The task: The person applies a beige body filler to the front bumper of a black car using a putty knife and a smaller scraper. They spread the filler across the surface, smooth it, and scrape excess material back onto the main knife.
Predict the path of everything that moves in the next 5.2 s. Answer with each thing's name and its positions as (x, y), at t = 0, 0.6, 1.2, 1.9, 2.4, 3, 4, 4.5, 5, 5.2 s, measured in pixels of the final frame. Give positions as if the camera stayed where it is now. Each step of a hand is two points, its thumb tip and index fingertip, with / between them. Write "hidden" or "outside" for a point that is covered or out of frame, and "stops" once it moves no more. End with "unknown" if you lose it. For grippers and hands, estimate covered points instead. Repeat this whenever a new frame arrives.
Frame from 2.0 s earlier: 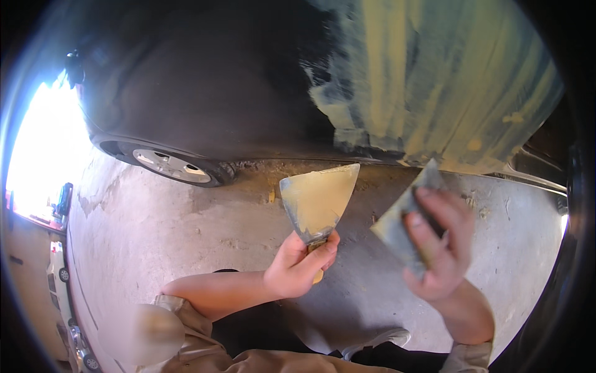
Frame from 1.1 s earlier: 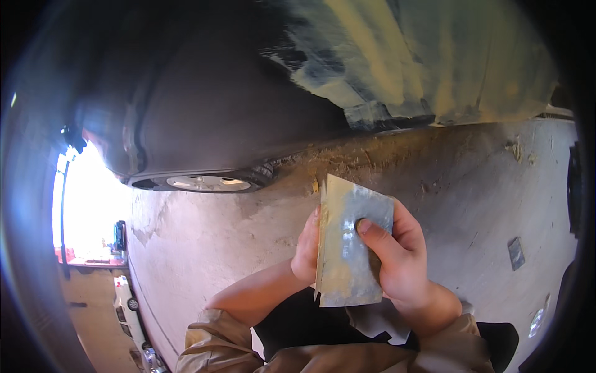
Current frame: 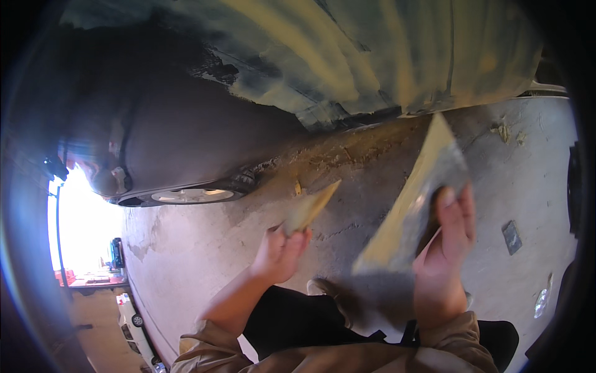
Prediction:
triangular putty knife with yellow handle: (307, 211) (327, 226) (233, 228) (277, 214) (241, 212) (203, 221) (193, 226) (198, 209) (208, 198) (221, 201)
flat rectangular metal scraper: (417, 205) (371, 238) (341, 209) (328, 218) (319, 219) (264, 251) (248, 257) (252, 246) (269, 228) (286, 228)
left hand: (306, 238)/(312, 219) (305, 241)/(305, 264) (218, 240)/(263, 255) (297, 240)/(302, 247) (293, 251)/(279, 243) (243, 268)/(233, 220) (226, 270)/(212, 223) (231, 259)/(219, 211) (249, 250)/(231, 197) (262, 251)/(249, 207)
right hand: (434, 200)/(431, 155) (373, 236)/(349, 227) (355, 217)/(344, 205) (315, 240)/(309, 219) (325, 233)/(317, 217) (302, 147)/(357, 116) (350, 141)/(391, 116) (321, 136)/(362, 107) (379, 210)/(336, 158) (319, 248)/(303, 207)

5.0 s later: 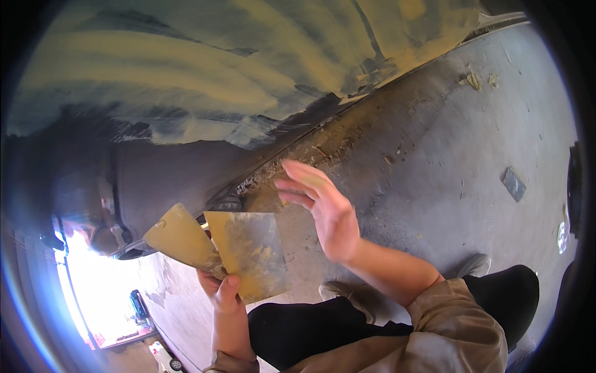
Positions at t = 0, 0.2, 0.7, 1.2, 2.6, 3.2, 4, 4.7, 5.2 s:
triangular putty knife with yellow handle: (184, 241) (195, 241) (242, 228) (236, 225) hidden hidden (17, 155) hidden hidden
flat rectangular metal scraper: (249, 254) (258, 252) (287, 240) (268, 229) (367, 119) (364, 106) (322, 104) (345, 119) (340, 117)
left hand: (232, 280)/(208, 233) (243, 279)/(224, 239) (279, 255)/(278, 245) (277, 259)/(272, 249) unknown
right hand: (343, 211)/(290, 169) (291, 265)/(266, 229) (301, 255)/(278, 251) (299, 249)/(258, 237) (369, 119)/(370, 110) (363, 110)/(366, 95) (307, 133)/(342, 98) (343, 121)/(343, 109) (324, 129)/(348, 106)

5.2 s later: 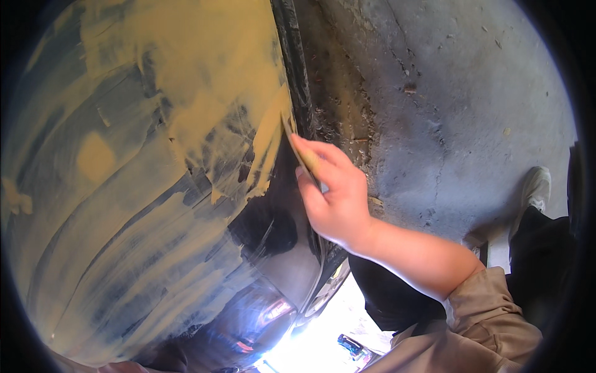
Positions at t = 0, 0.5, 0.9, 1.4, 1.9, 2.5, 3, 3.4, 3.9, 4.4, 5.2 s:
flat rectangular metal scraper: (302, 154) (294, 183) (292, 161) (305, 147) (317, 150) (291, 169) (303, 109) (283, 139) (260, 204) (308, 148) (282, 183)
right hand: (305, 176)/(292, 139) (312, 196)/(296, 163) (303, 185)/(288, 146) (311, 169)/(298, 134) (324, 171)/(313, 138) (308, 185)/(292, 150) (309, 127)/(292, 95) (302, 163)/(278, 124) (291, 213)/(258, 186) (313, 164)/(302, 133) (300, 201)/(278, 165)

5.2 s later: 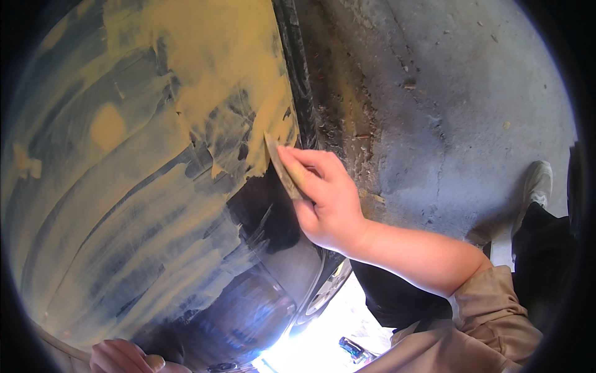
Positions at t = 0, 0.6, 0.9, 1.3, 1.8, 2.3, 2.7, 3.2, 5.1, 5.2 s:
triangular putty knife with yellow handle: (149, 361) (182, 358) (229, 326) (183, 338) (211, 311) (242, 324) (214, 333) (207, 345) (188, 341) (187, 342)
flat rectangular metal scraper: (283, 170) (314, 204) outside (290, 335) (279, 321) (391, 143) (325, 137) (298, 156) (315, 132) (311, 134)
left hand: outside (166, 370)/(193, 356) (213, 351)/(231, 348) (183, 366)/(211, 363) (231, 353)/(242, 340) (242, 358)/(253, 345) (218, 356)/(222, 322) (201, 351)/(201, 317) (196, 351)/(194, 315) (196, 351)/(194, 315)
right hand: (301, 189)/(280, 151) (343, 239)/(321, 188) outside/(234, 359) (296, 329)/(251, 323) (289, 332)/(281, 303) (412, 143)/(381, 75) (330, 136)/(317, 123) (306, 176)/(289, 136) (318, 135)/(305, 119) (315, 138)/(302, 116)

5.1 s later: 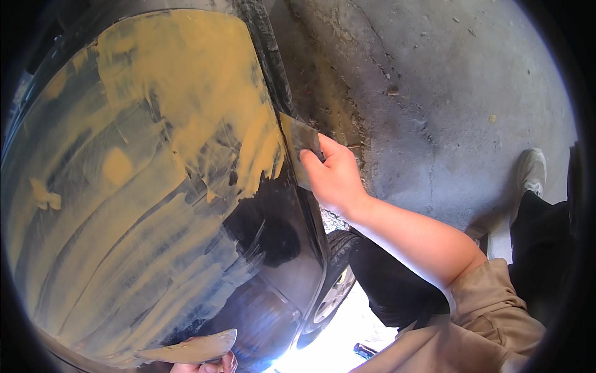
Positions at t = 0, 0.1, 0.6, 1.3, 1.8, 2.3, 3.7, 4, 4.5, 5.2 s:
triangular putty knife with yellow handle: (196, 349) (195, 350) (191, 348) (193, 351) (189, 341) (187, 332) (187, 337) (189, 337) (191, 335) (250, 333)
flat rectangular metal scraper: (301, 149) (297, 151) (304, 155) (291, 152) (268, 192) (301, 173) (277, 234) (294, 172) (279, 216) (287, 341)
left hand: (204, 357)/(201, 325) (204, 358)/(201, 325) (203, 359)/(199, 325) (203, 359)/(199, 324) (197, 362)/(191, 325) (198, 357)/(190, 321) (197, 360)/(186, 321) (198, 360)/(187, 322) (207, 363)/(201, 320) (236, 351)/(245, 355)
right hand: (303, 153)/(290, 138) (301, 155)/(287, 135) (307, 164)/(296, 139) (296, 168)/(278, 137) (282, 210)/(261, 176) (302, 186)/(289, 159) (297, 230)/(274, 210) (300, 188)/(285, 159) (297, 224)/(270, 202) (298, 342)/(258, 347)

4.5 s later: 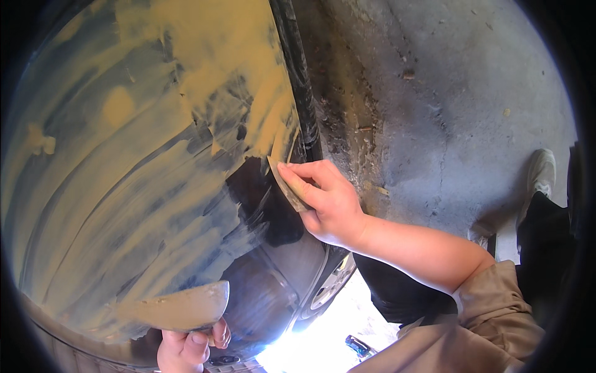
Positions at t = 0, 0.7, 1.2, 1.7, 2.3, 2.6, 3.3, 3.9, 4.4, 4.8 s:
triangular putty knife with yellow handle: (182, 309) (246, 310) (178, 333) (170, 341) (198, 326) (222, 317) (181, 328) (174, 322) (189, 333) (170, 319)
flat rectangular metal scraper: (287, 186) (288, 319) (339, 109) (305, 124) (265, 220) (280, 328) (311, 100) (280, 146) (269, 350) (310, 91)
left hand: (195, 342)/(193, 293) (229, 329)/(239, 335) (166, 352)/(210, 336) (154, 344)/(189, 344) (186, 343)/(221, 327) (220, 332)/(235, 326) (163, 343)/(213, 330) (159, 342)/(207, 322) (188, 352)/(214, 322) (162, 341)/(189, 310)
right hand: (304, 196)/(278, 168) (300, 322)/(255, 323) (334, 119)/(330, 100) (308, 139)/(294, 112) (294, 220)/(260, 198) (289, 324)/(245, 323) (317, 112)/(306, 95) (299, 170)/(276, 131) (288, 325)/(231, 326) (318, 108)/(304, 81)

